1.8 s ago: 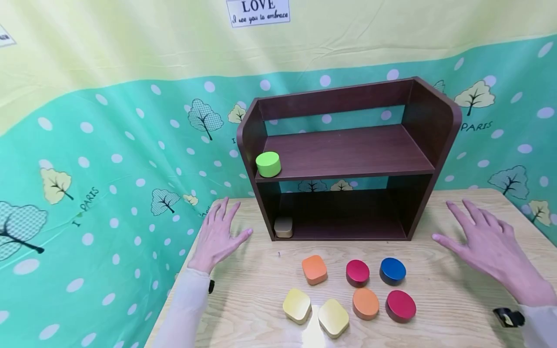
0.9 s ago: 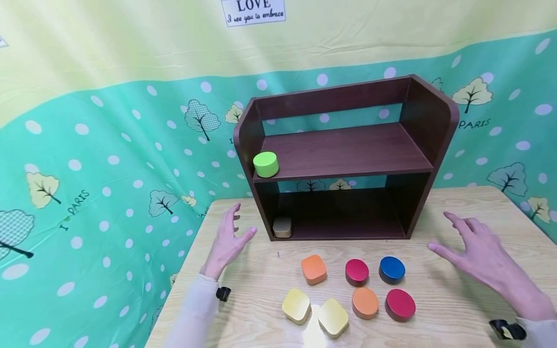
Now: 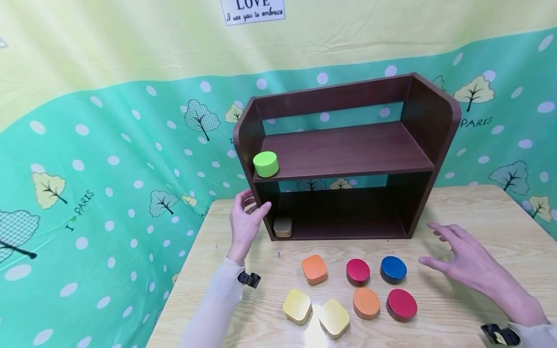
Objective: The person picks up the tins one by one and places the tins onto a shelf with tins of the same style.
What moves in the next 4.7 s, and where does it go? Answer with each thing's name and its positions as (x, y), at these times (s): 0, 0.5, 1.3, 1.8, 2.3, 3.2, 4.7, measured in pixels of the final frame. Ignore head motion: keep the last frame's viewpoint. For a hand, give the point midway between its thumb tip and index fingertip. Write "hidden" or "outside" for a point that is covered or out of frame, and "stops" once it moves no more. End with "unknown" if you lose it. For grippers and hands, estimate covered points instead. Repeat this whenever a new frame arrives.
blue round tin: (393, 269) (393, 269) (393, 269) (393, 269) (391, 268) (386, 266) (349, 242)
right hand: (425, 246) (416, 259) (403, 264) (392, 268) (387, 272) (384, 268) (344, 244)

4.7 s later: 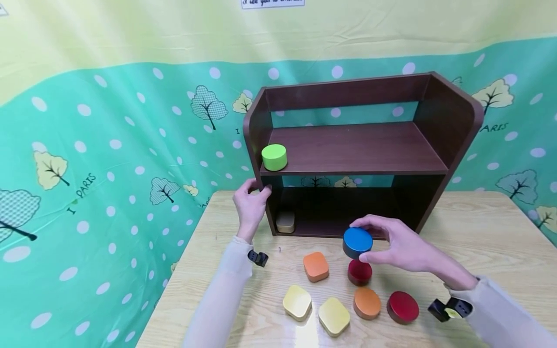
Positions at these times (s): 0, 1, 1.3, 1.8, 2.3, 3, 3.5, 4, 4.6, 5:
blue round tin: (358, 243) (334, 216) (328, 208) (324, 194) (319, 182) (309, 163) (306, 156) stops
right hand: (352, 244) (330, 216) (324, 206) (320, 193) (313, 180) (303, 161) (301, 153) (302, 154) (309, 154) (317, 156)

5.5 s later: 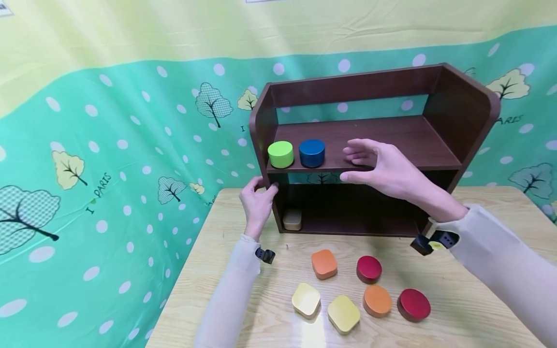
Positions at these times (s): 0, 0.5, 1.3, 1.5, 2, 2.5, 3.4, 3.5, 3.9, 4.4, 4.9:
right hand: (342, 160) (356, 172) (379, 206) (384, 215) (393, 245) (397, 266) (411, 297) (412, 299) (412, 303) (410, 306) (408, 306)

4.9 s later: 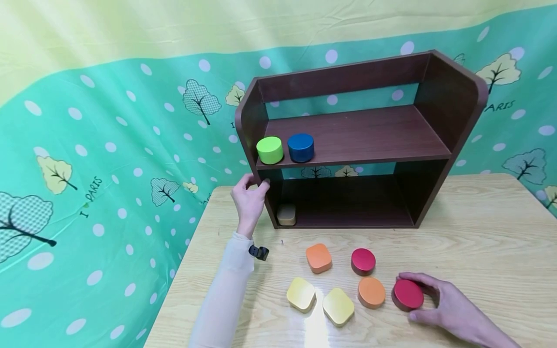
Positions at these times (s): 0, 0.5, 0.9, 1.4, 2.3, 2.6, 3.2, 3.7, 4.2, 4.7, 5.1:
larger red round tin: (407, 295) (407, 297) (407, 294) (404, 285) (390, 260) (386, 253) (382, 236) (376, 223) (369, 205) (361, 188) (355, 171)
right hand: (402, 298) (401, 298) (406, 296) (402, 284) (385, 261) (381, 253) (378, 237) (369, 225) (361, 206) (355, 188) (350, 170)

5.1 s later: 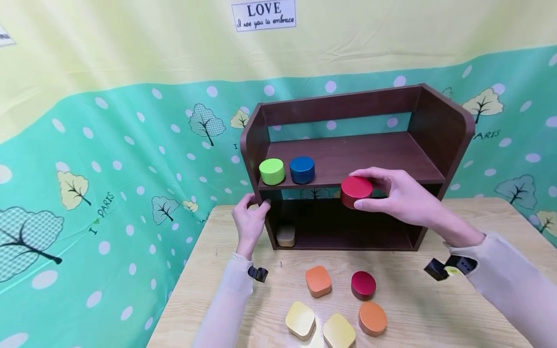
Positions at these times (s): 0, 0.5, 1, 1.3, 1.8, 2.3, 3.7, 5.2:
larger red round tin: (356, 192) (347, 176) (339, 170) stops
right hand: (350, 192) (342, 174) (333, 168) (330, 167) (331, 168) (332, 167) (372, 185) (389, 240)

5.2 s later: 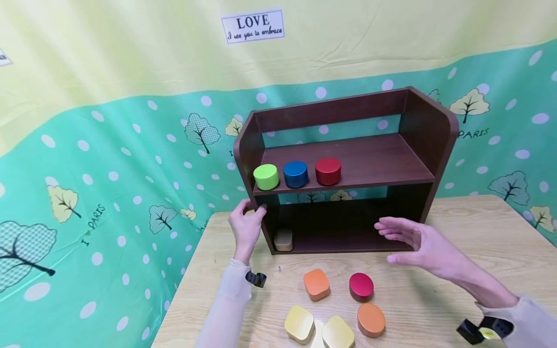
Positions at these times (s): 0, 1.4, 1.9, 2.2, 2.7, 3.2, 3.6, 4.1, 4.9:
right hand: (382, 240) (378, 275) (375, 282) (372, 286) (370, 288) (367, 289) (363, 289) (356, 289) (355, 291)

